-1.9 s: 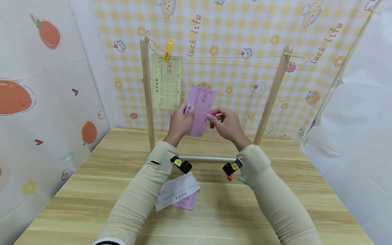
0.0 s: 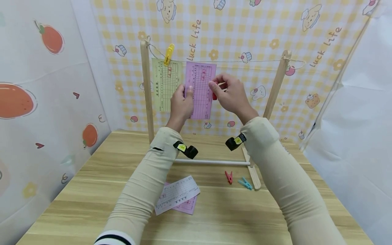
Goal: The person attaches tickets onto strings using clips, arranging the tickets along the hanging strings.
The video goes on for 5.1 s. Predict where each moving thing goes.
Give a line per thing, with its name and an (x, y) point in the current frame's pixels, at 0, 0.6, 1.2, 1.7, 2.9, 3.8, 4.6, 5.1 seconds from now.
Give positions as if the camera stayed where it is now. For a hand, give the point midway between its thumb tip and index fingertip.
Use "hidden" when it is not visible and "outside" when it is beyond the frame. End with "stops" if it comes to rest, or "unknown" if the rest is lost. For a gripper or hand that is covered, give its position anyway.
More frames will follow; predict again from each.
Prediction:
red clothespin: (215, 94) (210, 81) (209, 64) (208, 59) (203, 58) (201, 63) stops
right hand: (208, 83) (206, 67) (208, 55) (214, 51) (207, 47) (205, 52) stops

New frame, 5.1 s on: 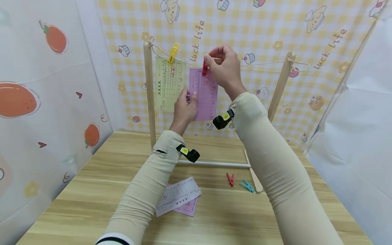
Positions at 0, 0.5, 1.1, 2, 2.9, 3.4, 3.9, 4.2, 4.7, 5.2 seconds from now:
left hand: (194, 92) (194, 94) (192, 98) (183, 110) (183, 135) (186, 151) (186, 163) (186, 168) (185, 179) (182, 183)
right hand: (206, 54) (215, 57) (228, 68) (249, 99) (257, 137) (252, 157) (248, 169) (247, 175) (244, 181) (243, 184)

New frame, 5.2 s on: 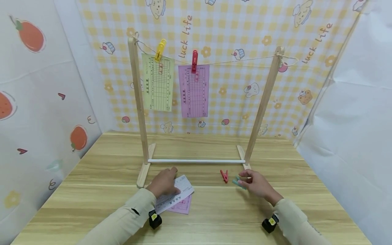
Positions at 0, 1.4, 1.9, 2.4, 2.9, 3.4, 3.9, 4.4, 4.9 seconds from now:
white paper ticket: (171, 195) (172, 194) (173, 192) (175, 188) (177, 184) (179, 180) (182, 175) (188, 170) (192, 165)
left hand: (176, 183) (176, 183) (177, 182) (179, 178) (182, 171) (182, 168) (186, 163) (190, 159) (194, 155)
right hand: (237, 180) (238, 189) (239, 188) (237, 187) (237, 187) (237, 186) (237, 185) (236, 184) (235, 181)

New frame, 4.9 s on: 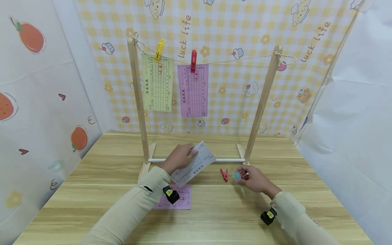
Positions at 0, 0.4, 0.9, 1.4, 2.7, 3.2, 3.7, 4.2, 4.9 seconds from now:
white paper ticket: (192, 164) (196, 162) (200, 159) (204, 154) (212, 142) (215, 137) (218, 128) (219, 122) (223, 113)
light blue clothespin: (236, 176) (236, 174) (238, 171) (237, 167) (237, 156) (237, 151) (235, 145) (236, 138) (239, 126)
left hand: (194, 154) (197, 152) (201, 149) (204, 144) (211, 132) (213, 124) (214, 115) (212, 110) (212, 103)
right hand: (235, 179) (233, 179) (234, 175) (235, 171) (234, 159) (234, 154) (234, 149) (233, 142) (236, 130)

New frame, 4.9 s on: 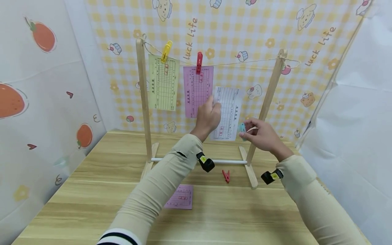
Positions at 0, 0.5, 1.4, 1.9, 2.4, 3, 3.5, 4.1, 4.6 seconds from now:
white paper ticket: (227, 114) (229, 107) (231, 100) (231, 97) (230, 96) (229, 94) stops
light blue clothespin: (242, 127) (247, 119) (250, 105) (247, 101) (246, 93) (240, 75) (240, 61) (234, 57) (229, 59)
left hand: (216, 104) (219, 99) (221, 91) (221, 88) (219, 86) (219, 84) stops
right hand: (239, 131) (243, 122) (250, 99) (247, 91) (246, 80) (240, 68) (246, 54) (242, 47) (235, 49)

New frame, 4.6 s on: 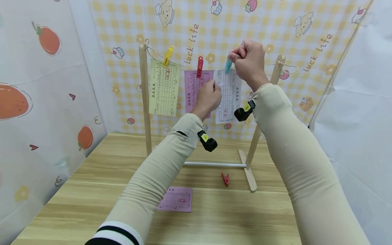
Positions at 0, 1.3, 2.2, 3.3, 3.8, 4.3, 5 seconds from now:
left hand: (218, 86) (217, 86) (218, 87) (214, 96) (208, 105) (203, 120) (195, 138)
right hand: (235, 55) (232, 62) (232, 60) (240, 90) (243, 101) (240, 118) (234, 139)

